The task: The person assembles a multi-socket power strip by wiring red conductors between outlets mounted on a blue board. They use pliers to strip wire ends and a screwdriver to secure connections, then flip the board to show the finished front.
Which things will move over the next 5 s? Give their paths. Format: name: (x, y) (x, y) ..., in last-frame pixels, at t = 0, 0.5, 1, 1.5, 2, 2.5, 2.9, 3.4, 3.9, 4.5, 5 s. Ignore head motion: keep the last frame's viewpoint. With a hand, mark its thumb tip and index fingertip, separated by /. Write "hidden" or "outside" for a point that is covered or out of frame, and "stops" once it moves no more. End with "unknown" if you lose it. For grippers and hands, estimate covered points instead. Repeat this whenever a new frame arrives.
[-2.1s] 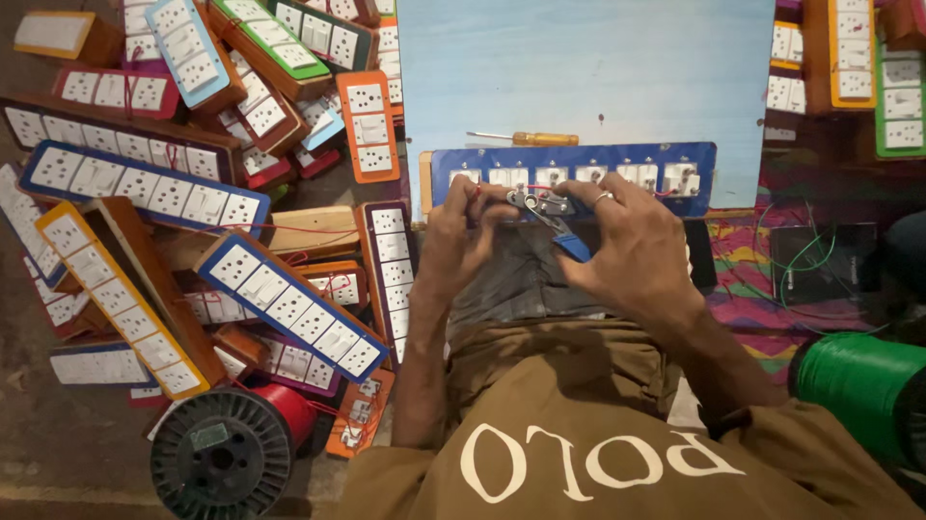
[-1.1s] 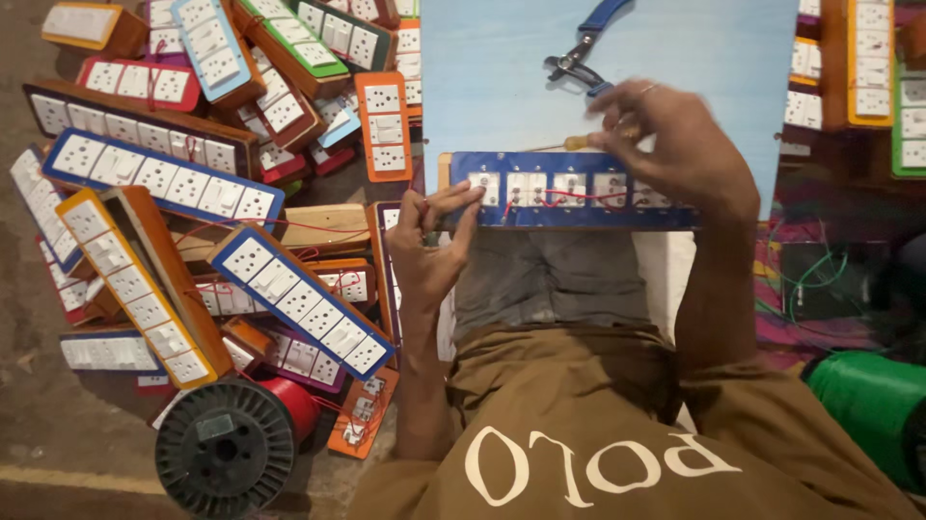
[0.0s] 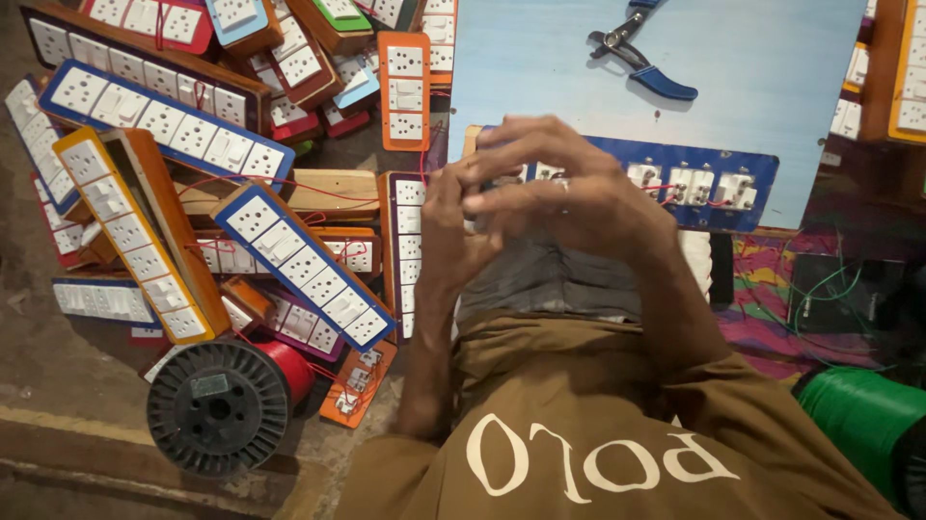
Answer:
yellow-handled screwdriver: (551, 184) (562, 204) (572, 220) (541, 215) (537, 199) (586, 136) (565, 155) (540, 176) (518, 195) (868, 215) (835, 220)
red wire: (425, 170) (430, 168) (510, 200) (500, 186) (498, 177) (510, 180) (510, 184) (434, 161) (438, 161) (557, 230) (578, 240)
left hand: (501, 199)/(479, 170) (499, 199)/(475, 174) (488, 205)/(491, 188) (491, 183)/(480, 172) (497, 181)/(473, 175) (512, 195)/(476, 182) (499, 185)/(470, 183) (480, 188)/(457, 187) (482, 187)/(465, 188) (701, 244)/(703, 205) (759, 217)/(748, 211)
right hand: (495, 233)/(483, 212) (524, 211)/(515, 201) (528, 207)/(540, 191) (514, 193)/(519, 180) (508, 181)/(511, 168) (568, 140)/(572, 102) (517, 163)/(503, 150) (506, 200)/(486, 178) (509, 192)/(501, 168) (922, 228)/outside (822, 228)/(873, 199)

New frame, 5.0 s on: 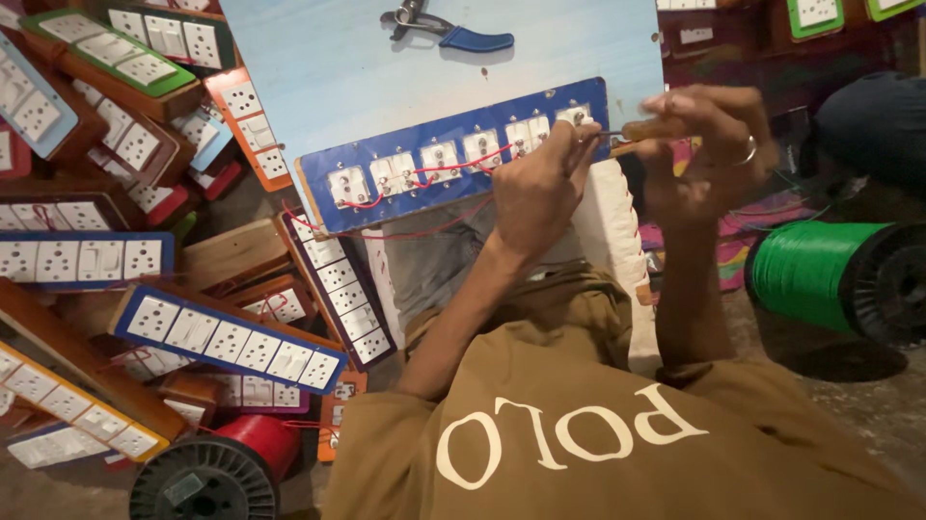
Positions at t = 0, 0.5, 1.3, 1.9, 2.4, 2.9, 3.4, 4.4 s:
blue-handled wire stripper pliers: (431, 26) (431, 26) (431, 26) (431, 26) (431, 26) (431, 26) (431, 26) outside
yellow-handled screwdriver: (644, 130) (638, 135) (635, 147) (641, 133) (647, 125) (641, 122) (636, 141) (441, 112)
red wire: (441, 227) (445, 227) (448, 246) (446, 232) (449, 216) (449, 203) (447, 209) (433, 208)
left hand: (601, 141)/(587, 139) (609, 139)/(590, 124) (562, 198)/(572, 161) (570, 167)/(565, 145) (576, 149)/(597, 122) (570, 149)/(596, 118) (578, 161)/(589, 121) (583, 128)/(573, 127)
right hand: (637, 143)/(671, 96) (651, 156)/(661, 129) (676, 162)/(663, 140) (692, 127)/(669, 120) (668, 120)/(670, 87) (659, 119)/(661, 89) (840, 127)/(720, 114) outside

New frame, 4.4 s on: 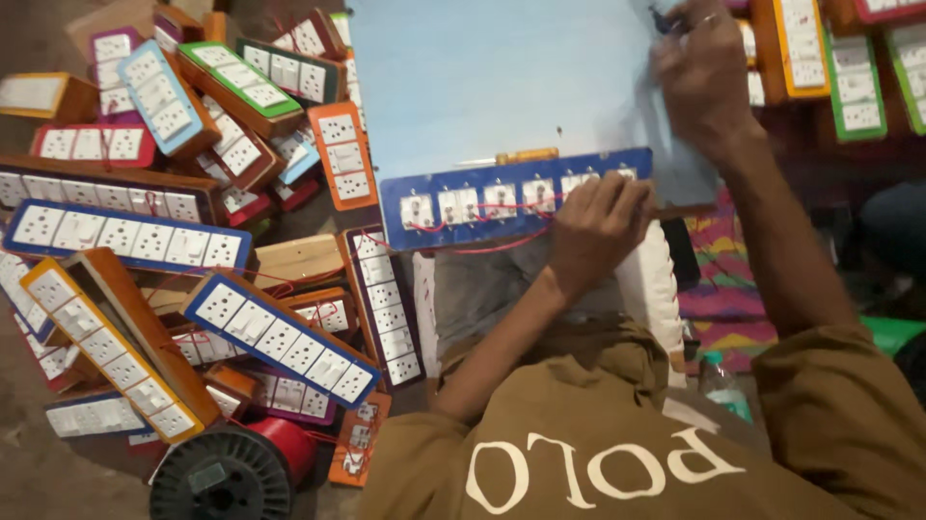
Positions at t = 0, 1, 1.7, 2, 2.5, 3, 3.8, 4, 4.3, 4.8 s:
blue-handled wire stripper pliers: (666, 26) (562, 260) (626, 284) (634, 289) (705, 266) (728, 244) (740, 202) (659, 126) (549, 107) (549, 107)
yellow-handled screwdriver: (511, 157) (511, 157) (511, 157) (511, 157) (511, 157) (511, 157) (511, 157) (511, 157) (535, 160) (637, 185)
red wire: (499, 247) (457, 260) (578, 245) (585, 251) (485, 263) (508, 246) (506, 246) (483, 249) (457, 250) (450, 247)
left hand: (648, 195)/(641, 193) (551, 235)/(542, 220) (572, 261)/(570, 254) (586, 263)/(580, 251) (601, 258)/(563, 259) (639, 222)/(627, 207) (681, 234)/(621, 211) (600, 231)/(559, 219) (572, 223)/(552, 220) (566, 216)/(548, 196)
right hand: (663, 43)/(672, 29) (559, 283)/(553, 259) (590, 307)/(596, 236) (612, 301)/(622, 252) (655, 281)/(661, 255) (668, 251)/(709, 196) (699, 209)/(696, 194) (618, 159)/(646, 99) (552, 157)/(553, 144) (642, 174)/(685, 133)

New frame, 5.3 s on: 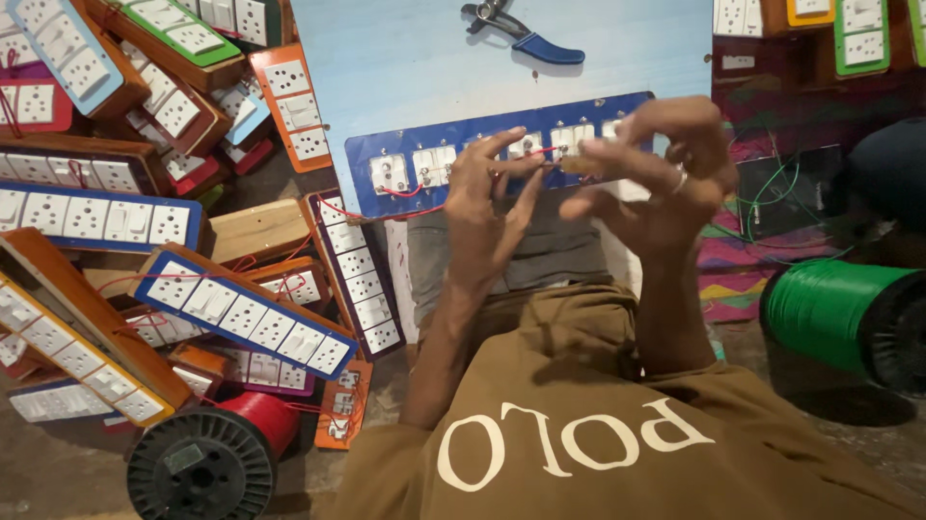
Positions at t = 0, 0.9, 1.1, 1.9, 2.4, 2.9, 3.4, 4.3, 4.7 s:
yellow-handled screwdriver: (586, 165) (609, 164) (768, 157) (610, 204) (606, 191) (602, 188) (592, 189) (643, 143) (595, 158)
red wire: (420, 211) (423, 215) (417, 214) (427, 228) (425, 224) (427, 230) (433, 232) (432, 223) (427, 214)
left hand: (547, 174)/(532, 156) (548, 175)/(530, 152) (560, 158)/(520, 162) (517, 209)/(521, 182) (514, 213)/(524, 175) (522, 209)/(532, 159) (534, 177)/(533, 156) (565, 179)/(546, 141) (554, 172)/(538, 141)
right hand: (559, 203)/(591, 150) (665, 154)/(648, 145) (795, 139)/(706, 130) (559, 179)/(567, 170) (556, 165)/(567, 158) (556, 166)/(565, 155) (555, 167)/(566, 155) (658, 139)/(689, 104) (605, 170)/(621, 148)

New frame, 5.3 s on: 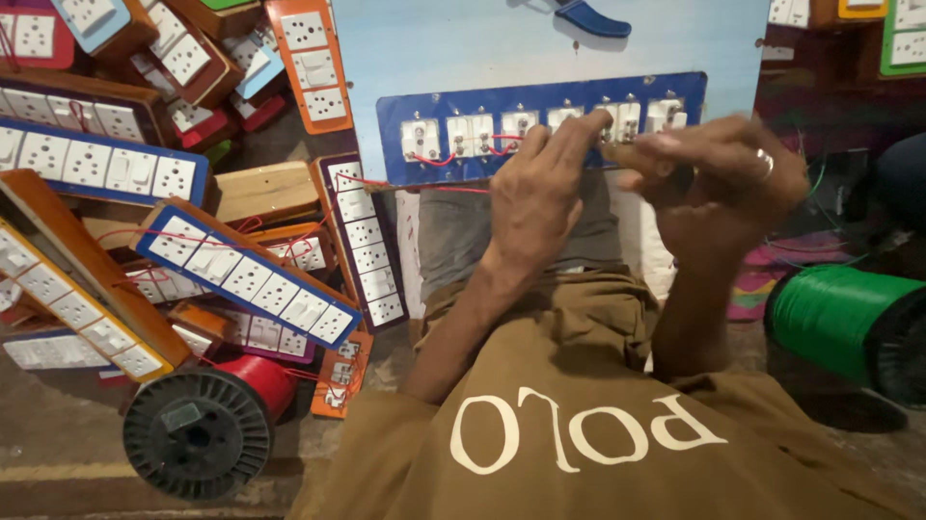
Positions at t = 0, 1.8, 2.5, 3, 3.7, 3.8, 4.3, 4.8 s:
blue-handled wire stripper pliers: (567, 10) (771, 18) (556, 226) (598, 218) (626, 178) (628, 175) (673, 76) outside
yellow-handled screwdriver: (634, 156) (533, 72) (533, 72) (533, 72) (533, 72) (533, 72) (533, 72) (562, 68)
red wire: (456, 189) (385, 193) (525, 193) (508, 165) (433, 201) (433, 204) (401, 212) (391, 230)
left hand: (568, 185)/(601, 113) (500, 168)/(487, 154) (526, 200)/(522, 177) (532, 183)/(505, 171) (561, 144)/(563, 138) (575, 159)/(569, 147) (582, 193)/(535, 142) (531, 167)/(503, 169)
right hand: (642, 157)/(649, 130) (745, 50)/(701, 69) (541, 244)/(537, 193) (563, 237)/(580, 194) (616, 209)/(630, 117) (616, 202)/(625, 119) (626, 103)/(690, 24) (577, 62)/(586, 39)

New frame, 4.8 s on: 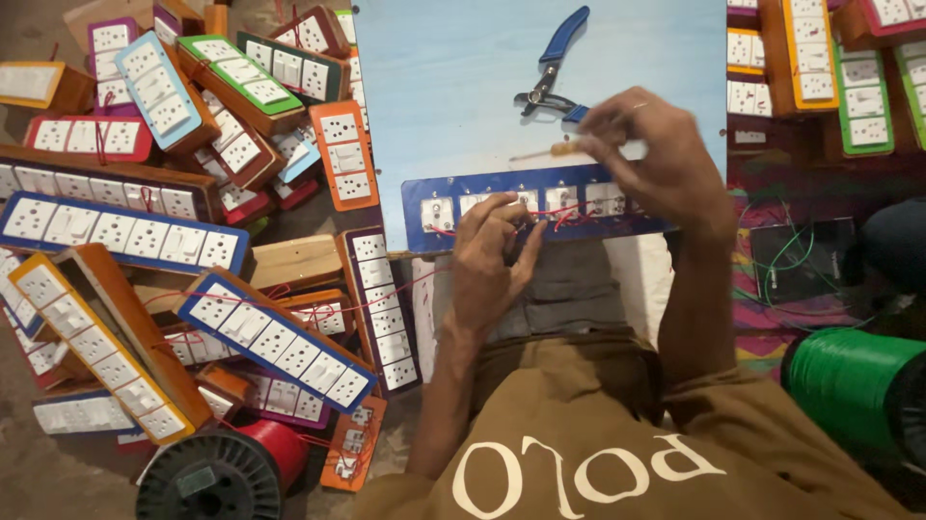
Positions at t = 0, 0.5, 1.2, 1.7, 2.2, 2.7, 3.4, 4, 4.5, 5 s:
yellow-handled screwdriver: (567, 147) (584, 195) (631, 196) (663, 197) (587, 239) (578, 232) (586, 222) (579, 222) (585, 217) (627, 196)
red wire: (422, 277) (423, 273) (425, 269) (429, 272) (429, 262) (430, 280) (430, 284) (439, 304) (445, 286) (427, 276)
left hand: (543, 225)/(519, 227) (538, 215)/(517, 202) (534, 215)/(523, 200) (554, 192)/(522, 203) (504, 212)/(513, 209) (518, 231)/(514, 213) (522, 229)/(523, 206) (521, 220)/(525, 196) (528, 234)/(530, 195) (549, 220)/(536, 188)
right hand: (579, 143)/(586, 126) (585, 194)/(582, 189) (571, 219)/(558, 215) (642, 195)/(627, 174) (556, 206)/(566, 205) (547, 209)/(558, 202) (550, 203)/(562, 193) (551, 203)/(566, 185) (549, 206)/(557, 196) (642, 197)/(659, 174)

